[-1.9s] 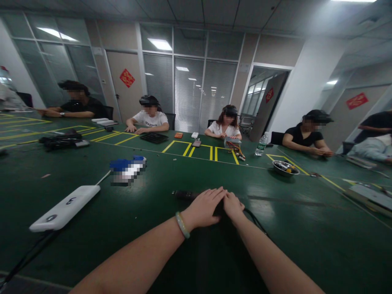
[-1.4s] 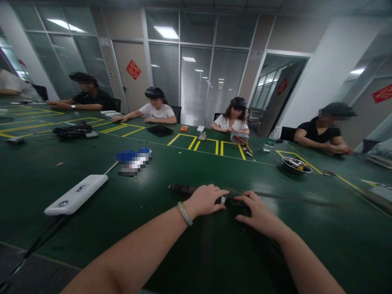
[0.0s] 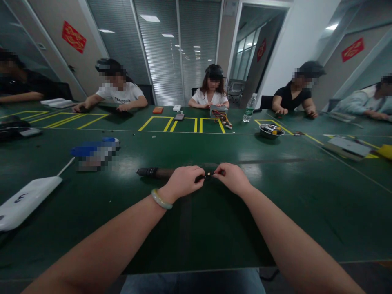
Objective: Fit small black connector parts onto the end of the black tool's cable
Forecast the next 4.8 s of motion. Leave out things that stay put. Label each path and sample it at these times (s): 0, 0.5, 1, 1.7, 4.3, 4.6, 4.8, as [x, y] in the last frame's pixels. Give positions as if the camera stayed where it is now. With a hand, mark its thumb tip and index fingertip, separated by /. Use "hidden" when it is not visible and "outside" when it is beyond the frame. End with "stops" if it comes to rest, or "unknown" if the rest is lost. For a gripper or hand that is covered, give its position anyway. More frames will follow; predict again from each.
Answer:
black cylindrical tool with cable: [175, 174] [175, 174] [174, 174] [174, 174] hidden [292, 159] [292, 159]
left hand: [203, 180]/[204, 177] [204, 180]/[204, 178] [204, 180]/[204, 177] [204, 180]/[204, 175] [200, 198]/[201, 202] stops
right hand: [215, 175]/[216, 175] [212, 179]/[214, 179] [213, 179]/[214, 179] [209, 177]/[209, 177] unknown

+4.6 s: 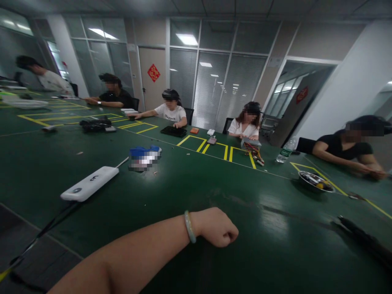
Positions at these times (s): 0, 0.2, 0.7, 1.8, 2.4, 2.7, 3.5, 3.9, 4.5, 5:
black cylindrical tool with cable: [371, 241] [371, 241] [291, 217] [212, 213] [224, 211] [225, 213] [228, 211] stops
small connector part with metal tip: hidden hidden hidden hidden [263, 253] [259, 209] [245, 219] [242, 216] stops
left hand: [229, 239]/[230, 243] [230, 238]/[230, 243] [232, 241]/[230, 244] [240, 230]/[239, 207] [232, 222]/[236, 209] [224, 219]/[229, 210] [234, 218]/[234, 216] [236, 220]/[235, 215] stops

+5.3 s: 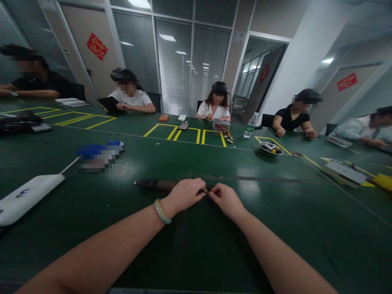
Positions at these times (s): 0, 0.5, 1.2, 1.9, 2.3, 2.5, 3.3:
right hand: [210, 194]/[212, 195] [211, 194]/[212, 195] [211, 194]/[213, 195] [212, 194]/[214, 196] [211, 194]/[212, 195] [210, 193]/[212, 195] [211, 190]/[208, 187]

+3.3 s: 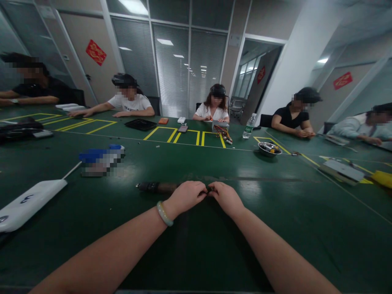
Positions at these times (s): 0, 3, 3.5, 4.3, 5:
black cylindrical tool with cable: [175, 189] [287, 194] [181, 179] [179, 180] [178, 178]
small connector part with metal tip: hidden hidden hidden [228, 200] [225, 175]
left hand: [206, 195]/[205, 193] [204, 211]/[211, 214] [203, 190]/[210, 176] [202, 192]/[204, 173] [199, 186]/[203, 176]
right hand: [211, 191]/[209, 188] [311, 197]/[308, 201] [199, 178]/[195, 176] [227, 206]/[223, 196] [227, 174]/[228, 169]

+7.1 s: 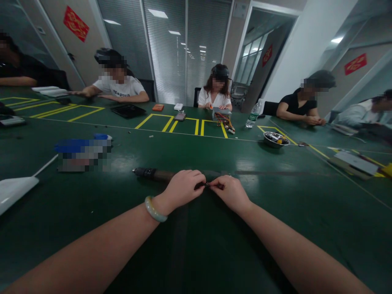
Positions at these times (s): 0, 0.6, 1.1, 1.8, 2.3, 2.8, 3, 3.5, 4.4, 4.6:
right hand: [213, 187]/[210, 186] [213, 189]/[209, 183] [211, 187]/[206, 177] [213, 185]/[212, 179] [213, 186]/[213, 187] [212, 188]/[212, 191] [211, 189]/[210, 188] [217, 184]/[215, 184] [216, 187]/[216, 189] [216, 187]/[217, 188]

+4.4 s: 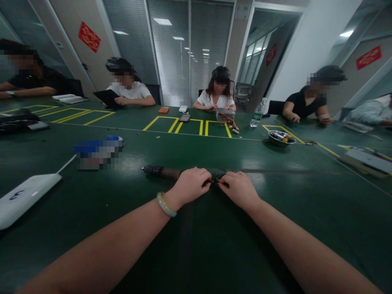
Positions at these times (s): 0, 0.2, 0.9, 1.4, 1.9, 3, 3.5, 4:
black cylindrical tool with cable: [180, 174] [180, 174] [180, 174] [180, 174] [179, 176] hidden hidden [320, 183]
left hand: [210, 183]/[210, 181] [209, 184]/[209, 181] [210, 183]/[210, 182] [210, 184]/[210, 180] [208, 185]/[211, 179] [206, 205]/[207, 209] stops
right hand: [221, 183]/[221, 185] [221, 184]/[222, 184] [219, 185]/[221, 185] [218, 181]/[215, 181] [216, 178]/[213, 181] unknown

